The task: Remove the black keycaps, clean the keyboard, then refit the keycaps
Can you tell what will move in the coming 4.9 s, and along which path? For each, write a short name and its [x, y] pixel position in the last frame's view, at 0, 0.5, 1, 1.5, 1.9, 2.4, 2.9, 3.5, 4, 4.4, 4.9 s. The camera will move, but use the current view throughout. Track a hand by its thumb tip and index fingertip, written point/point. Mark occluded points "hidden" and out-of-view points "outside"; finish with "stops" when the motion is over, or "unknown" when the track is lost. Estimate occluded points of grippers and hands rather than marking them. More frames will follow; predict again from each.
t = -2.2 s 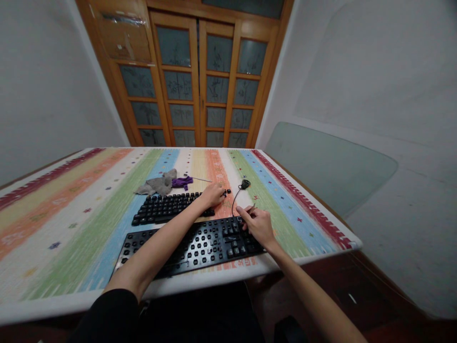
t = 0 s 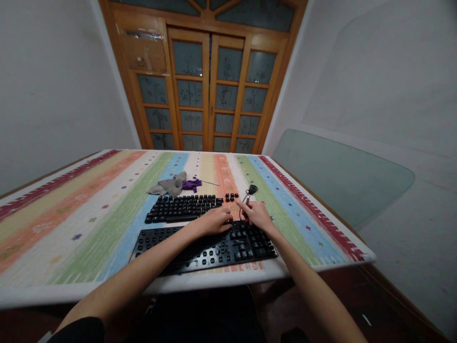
wire keycap puller: [247, 201] [254, 203] [263, 205] [267, 211] [264, 214] [250, 219] [234, 221] [241, 205] [247, 207] [255, 211] [256, 217]
black keycap: hidden [244, 220] [239, 202] stops
black keycap: hidden hidden hidden hidden hidden hidden hidden hidden [234, 223] [229, 206] [228, 204]
left hand: [230, 226]/[230, 227] [245, 228]/[241, 227] [239, 206]/[238, 206] [236, 200]/[235, 201] [237, 201]/[235, 201] [227, 215]/[225, 219] [221, 227]/[221, 227] [231, 232]/[231, 228] [232, 233]/[231, 231] [229, 208]/[228, 208] [227, 205]/[226, 207]
right hand: [236, 200]/[243, 217] [242, 201]/[249, 218] [250, 203]/[255, 219] [254, 210]/[258, 225] [251, 212]/[255, 227] [236, 218]/[239, 229] [222, 223]/[231, 231] [229, 206]/[238, 223] [233, 208]/[241, 223] [241, 210]/[246, 224] [243, 215]/[245, 228]

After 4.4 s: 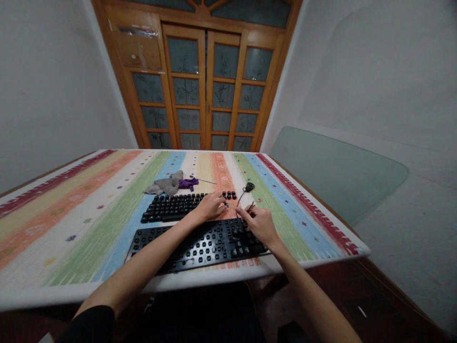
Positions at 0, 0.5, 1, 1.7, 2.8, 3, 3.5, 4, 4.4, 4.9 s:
wire keycap puller: [251, 209] [252, 214] [247, 215] [238, 220] [246, 204] [249, 204] [251, 206] [256, 211] stops
black keycap: hidden hidden hidden hidden hidden [238, 222] [237, 221] [232, 203] stops
left hand: [225, 206]/[224, 207] [224, 204]/[223, 206] [224, 203]/[223, 204] [224, 202]/[222, 204] [239, 230]/[238, 226] [237, 228]/[237, 227] [235, 229]/[235, 227] [231, 206]/[230, 205] [229, 203]/[228, 202] [229, 203]/[228, 202]
right hand: [237, 207]/[242, 221] [239, 212]/[241, 225] [235, 214]/[239, 228] [227, 220]/[233, 229] [234, 204]/[240, 219] [237, 204]/[242, 219] [237, 207]/[241, 219] [243, 209]/[246, 222] stops

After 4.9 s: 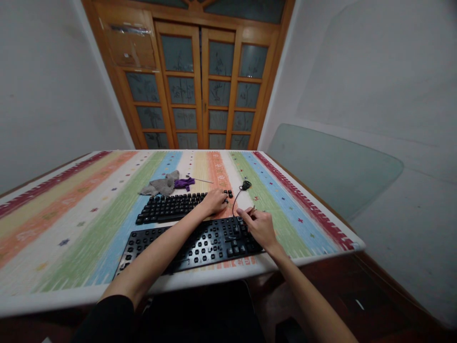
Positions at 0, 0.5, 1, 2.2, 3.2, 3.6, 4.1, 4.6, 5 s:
wire keycap puller: [251, 212] [252, 215] [239, 217] [242, 207] [238, 203] [250, 201] [263, 202] [258, 209] [252, 225]
black keycap: hidden hidden hidden hidden [234, 221] [232, 214] [231, 199] stops
left hand: [225, 202]/[224, 201] [226, 202]/[226, 201] [225, 201]/[225, 201] [233, 233]/[233, 233] [234, 232]/[231, 233] [234, 221]/[233, 221] [232, 200]/[231, 200] [230, 200]/[230, 200] [227, 225]/[227, 225]
right hand: [239, 209]/[243, 223] [241, 212]/[244, 226] [228, 217]/[235, 228] [232, 205]/[237, 221] [227, 203]/[236, 219] [238, 198]/[243, 214] [252, 198]/[253, 213] [245, 207]/[249, 222] [239, 224]/[241, 237]

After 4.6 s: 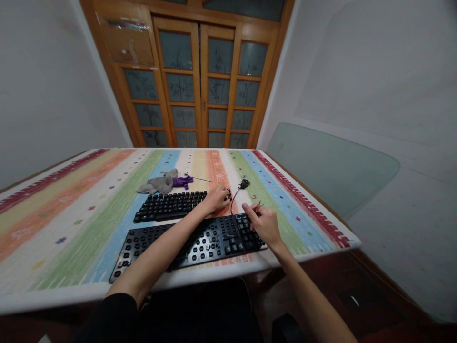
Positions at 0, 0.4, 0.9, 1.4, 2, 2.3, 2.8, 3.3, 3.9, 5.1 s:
wire keycap puller: [256, 208] [250, 223] [234, 214] [242, 207] [251, 211] [251, 217] [253, 223] [251, 231] [229, 224] [255, 221]
black keycap: hidden hidden hidden [232, 230] [224, 208] [225, 204] stops
left hand: [228, 198]/[228, 198] [225, 223]/[225, 224] [226, 242]/[226, 242] [233, 237]/[231, 234] [220, 210]/[220, 212] [223, 206]/[223, 207] [224, 205]/[225, 205] [222, 206]/[222, 207] [215, 240]/[219, 236] [220, 212]/[219, 213]
right hand: [243, 205]/[247, 220] [237, 223]/[239, 236] [223, 214]/[230, 229] [229, 209]/[236, 224] [236, 210]/[240, 223] [239, 216]/[242, 228] [239, 221]/[242, 236] [237, 228]/[238, 242] [218, 225]/[222, 235] [241, 220]/[242, 233]

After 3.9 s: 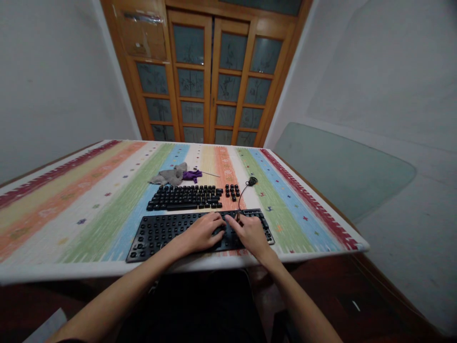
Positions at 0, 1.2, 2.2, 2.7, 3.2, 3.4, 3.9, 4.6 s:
wire keycap puller: [238, 217] [264, 216] [244, 223] [248, 204] [269, 210] [271, 208] [275, 212] [275, 216]
black keycap: hidden hidden hidden [239, 225] [239, 213] [239, 217] [239, 216] [236, 208]
left hand: [223, 232]/[227, 229] [228, 206]/[227, 207] [230, 213]/[228, 215] [243, 237]/[239, 232] [244, 218]/[241, 219] [240, 224]/[243, 219] [242, 223]/[244, 221] [238, 215]/[239, 210]
right hand: [227, 217]/[230, 228] [250, 214]/[250, 227] [234, 222]/[236, 231] [236, 204]/[241, 220] [257, 204]/[256, 220] [259, 204]/[258, 219] [263, 206]/[261, 220] [263, 210]/[262, 224]

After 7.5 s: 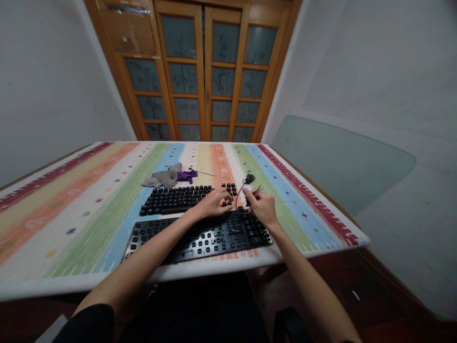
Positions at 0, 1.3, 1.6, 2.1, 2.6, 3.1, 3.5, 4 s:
wire keycap puller: [255, 192] [249, 184] hidden hidden hidden hidden [294, 202] [267, 207]
bundled black keyboard cable: [248, 178] [248, 178] [250, 176] [251, 182] [283, 209] [288, 217] [291, 211] [291, 211]
black keycap: [241, 209] [235, 195] [230, 198] [230, 198] [237, 200] stops
left hand: [231, 207]/[232, 204] [235, 202]/[236, 200] [228, 202]/[230, 199] [228, 201]/[229, 199] [237, 203]/[239, 203] [235, 204]/[236, 207] [235, 205]/[236, 205] [235, 220]/[237, 218]
right hand: [244, 189]/[247, 204] [238, 182]/[240, 195] [246, 178]/[248, 185] [248, 183]/[247, 182] [282, 212]/[281, 211] [291, 213]/[290, 219] [287, 200]/[288, 214] [255, 206]/[257, 213]

